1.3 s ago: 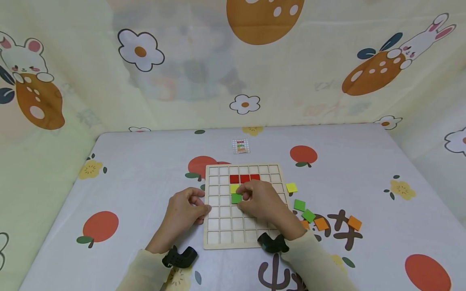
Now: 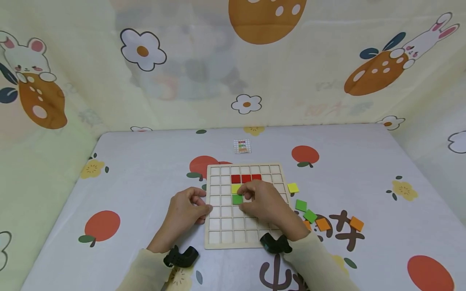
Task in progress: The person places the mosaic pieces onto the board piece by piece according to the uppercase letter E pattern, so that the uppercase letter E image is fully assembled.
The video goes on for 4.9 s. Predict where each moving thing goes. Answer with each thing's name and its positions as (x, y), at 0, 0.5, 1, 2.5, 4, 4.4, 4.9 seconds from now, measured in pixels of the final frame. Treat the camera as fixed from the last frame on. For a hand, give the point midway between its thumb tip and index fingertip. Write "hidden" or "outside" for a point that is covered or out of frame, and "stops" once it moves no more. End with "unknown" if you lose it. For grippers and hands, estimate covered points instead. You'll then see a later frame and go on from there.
green square tile: (301, 205) (301, 206) (301, 206) (294, 200) (251, 197) stops
right hand: (247, 200) (281, 194) (302, 200) (299, 199) (259, 198) stops

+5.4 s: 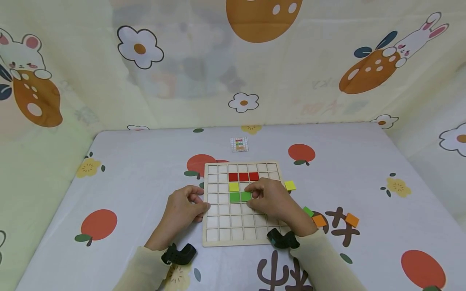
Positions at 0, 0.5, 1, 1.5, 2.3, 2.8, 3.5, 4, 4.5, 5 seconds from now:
green square tile: (308, 212) (308, 212) (308, 212) (308, 212) (308, 212) (304, 212) (295, 201) (292, 200) (279, 195) (263, 195)
right hand: (253, 196) (253, 196) (254, 196) (280, 189) (311, 211) (310, 212) (302, 198) (297, 200) (285, 195) (270, 195)

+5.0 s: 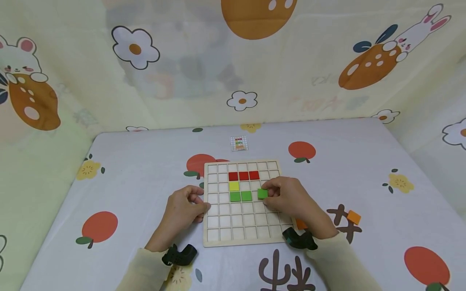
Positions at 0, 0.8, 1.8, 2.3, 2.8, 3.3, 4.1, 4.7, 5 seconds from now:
yellow square tile: (290, 183) (290, 183) (290, 183) (290, 183) (290, 184) (292, 185) (288, 186) (289, 186) (276, 187)
right hand: (270, 194) (267, 194) (266, 194) (269, 189) (296, 180) (298, 185) (294, 184) (294, 187) (282, 189)

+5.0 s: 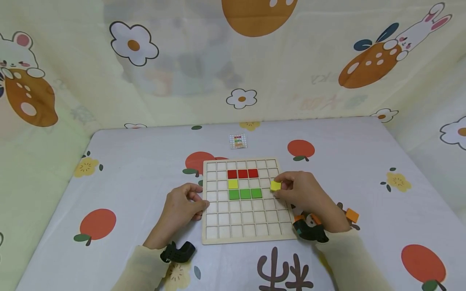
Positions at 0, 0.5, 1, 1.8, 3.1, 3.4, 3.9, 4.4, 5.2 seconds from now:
yellow square tile: (275, 185) (252, 198) (240, 205) (236, 205) stops
orange square tile: (299, 217) (299, 217) (299, 217) (299, 217) (299, 217) (300, 219) (300, 222) (303, 226) (296, 228)
right hand: (281, 187) (260, 198) (246, 204) (244, 205) (244, 206) (259, 205) (298, 214) (304, 225) (300, 226)

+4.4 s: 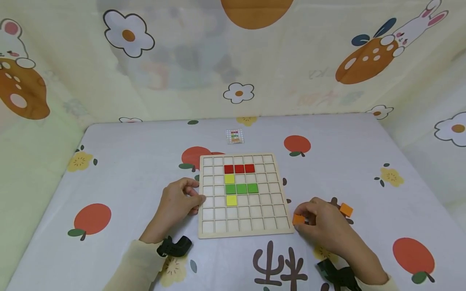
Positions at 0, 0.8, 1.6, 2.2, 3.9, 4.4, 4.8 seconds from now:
orange square tile: (299, 220) (292, 221) (280, 214) (240, 211) (233, 211) stops
right hand: (300, 219) (295, 220) (284, 216) (247, 212) (240, 210) stops

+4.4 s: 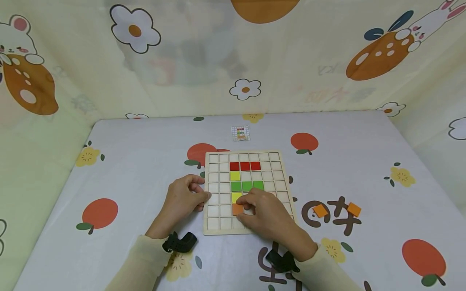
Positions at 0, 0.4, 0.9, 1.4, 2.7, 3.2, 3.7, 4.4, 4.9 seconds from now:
orange square tile: (320, 210) (320, 210) (320, 210) (320, 210) (321, 211) (320, 212) (316, 212) (302, 209) (298, 208)
right hand: (246, 208) (245, 208) (245, 208) (245, 208) (321, 207) (322, 210) (318, 211) (304, 206) (302, 207)

